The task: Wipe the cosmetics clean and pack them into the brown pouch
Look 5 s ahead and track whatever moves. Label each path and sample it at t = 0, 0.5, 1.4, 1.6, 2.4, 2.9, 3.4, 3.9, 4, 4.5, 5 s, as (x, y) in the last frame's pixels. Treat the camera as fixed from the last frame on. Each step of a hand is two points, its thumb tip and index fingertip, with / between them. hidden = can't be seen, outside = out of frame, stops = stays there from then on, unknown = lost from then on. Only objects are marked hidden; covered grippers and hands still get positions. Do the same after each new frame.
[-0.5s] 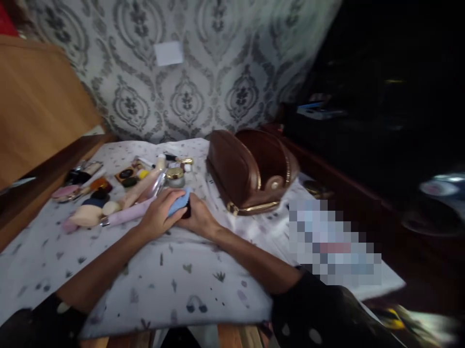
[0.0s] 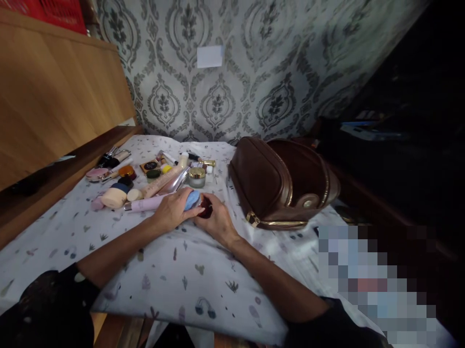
left hand: (202, 206)/(194, 198) (198, 203)/(198, 195) (196, 197)/(207, 178) (199, 198)/(203, 182) (201, 211)/(201, 197) (200, 207)/(196, 199) (200, 208)/(198, 190) (200, 209)/(203, 187) (199, 208)/(203, 189) (201, 214)/(202, 188) (199, 207)/(200, 192)

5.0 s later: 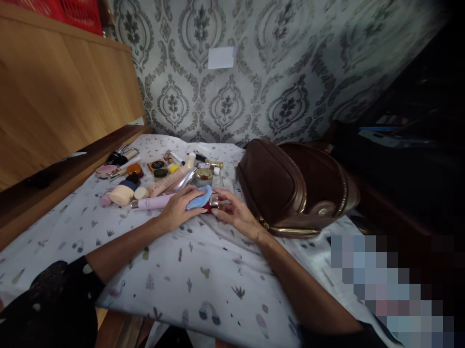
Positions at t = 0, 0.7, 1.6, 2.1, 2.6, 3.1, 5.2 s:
red jar with rose-gold lid: (211, 203) (217, 201) (227, 192) (220, 203) (211, 197) (211, 205) hidden
blue cleaning cloth: (200, 198) (203, 202) (211, 205) (203, 209) (196, 214) (192, 200) (257, 178)
left hand: (206, 209)/(207, 193) (204, 209)/(211, 197) (203, 211)/(216, 207) (202, 210)/(209, 203) (201, 194)/(202, 197) (196, 189)/(197, 190) (260, 167)/(268, 152)
right hand: (212, 211)/(212, 191) (219, 195)/(220, 196) (234, 188)/(229, 200) (227, 192)/(220, 204) (214, 205)/(217, 186) (207, 212)/(211, 193) unknown

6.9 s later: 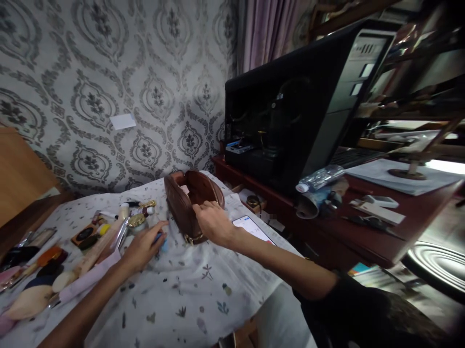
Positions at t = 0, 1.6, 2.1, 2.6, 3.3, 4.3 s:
frosted silver jar with gold lid: (137, 224) (137, 224) (137, 224) (137, 224) (137, 224) (150, 239)
blue cleaning cloth: (161, 241) (171, 214) hidden hidden hidden (132, 245)
left hand: (164, 234)/(169, 226) (174, 216)/(186, 201) (172, 216)/(185, 201) (174, 216)/(184, 199) (129, 240)/(136, 238) (140, 235)/(142, 228)

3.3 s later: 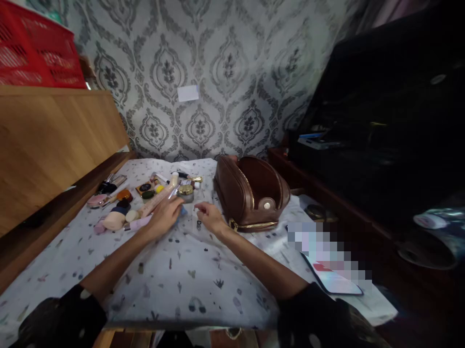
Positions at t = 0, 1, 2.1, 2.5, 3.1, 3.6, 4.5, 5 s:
frosted silver jar with gold lid: (186, 193) (196, 210) (194, 215) (198, 219) (195, 221) (194, 219) (201, 213) (200, 213)
blue cleaning cloth: hidden (183, 210) (177, 212) (190, 214) (188, 216) (186, 217) (193, 212) (191, 213)
left hand: (181, 205)/(186, 205) (192, 204)/(192, 199) (176, 204)/(180, 197) (192, 216)/(197, 206) (192, 216)/(193, 209) (192, 214)/(192, 206) (192, 219)/(192, 199) (198, 224)/(195, 201)
right hand: (198, 212)/(192, 208) (188, 220)/(191, 201) (188, 225)/(195, 208) (191, 228)/(192, 208) (189, 232)/(190, 212) (188, 229)/(191, 207) (197, 217)/(199, 209) (203, 209)/(200, 205)

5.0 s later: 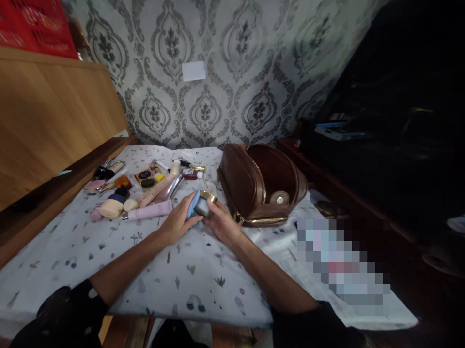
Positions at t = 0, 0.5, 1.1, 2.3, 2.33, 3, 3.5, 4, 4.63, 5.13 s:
frosted silver jar with gold lid: (204, 204) (200, 207) (200, 207) (206, 199) (206, 199) (208, 204) (201, 208) (200, 203) (199, 211) (256, 163)
blue cleaning cloth: (193, 204) (186, 213) (188, 209) (196, 210) (196, 210) (189, 218) (190, 220) (189, 218) (182, 231) hidden
left hand: (200, 216)/(198, 192) (193, 208)/(195, 195) (200, 221)/(197, 195) (197, 217)/(206, 215) (197, 217)/(205, 216) (194, 211)/(194, 216) (188, 210)/(197, 192) (191, 211)/(190, 191) (185, 196)/(191, 195) unknown
right hand: (208, 201)/(204, 196) (208, 200)/(202, 201) (202, 208)/(205, 199) (215, 194)/(206, 199) (215, 194)/(206, 199) (216, 196)/(211, 199) (211, 199)/(204, 202) (202, 208)/(209, 198) (192, 225)/(198, 196) (249, 175)/(264, 147)

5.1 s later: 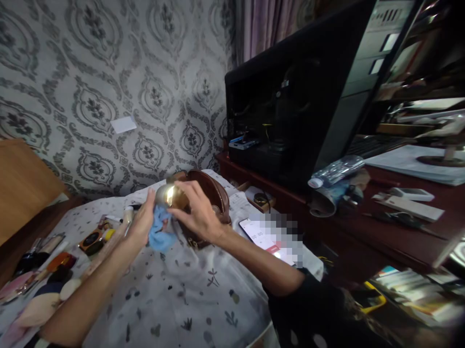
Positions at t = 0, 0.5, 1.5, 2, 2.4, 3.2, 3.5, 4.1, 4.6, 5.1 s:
frosted silver jar with gold lid: (170, 198) (193, 187) (191, 197) hidden hidden hidden (196, 205) hidden hidden hidden
blue cleaning cloth: hidden hidden (174, 220) (174, 219) (176, 217) (175, 218) (175, 217) (178, 212) (140, 251) (131, 263)
right hand: (167, 209)/(171, 184) (192, 193)/(191, 182) (188, 205)/(191, 196) unknown

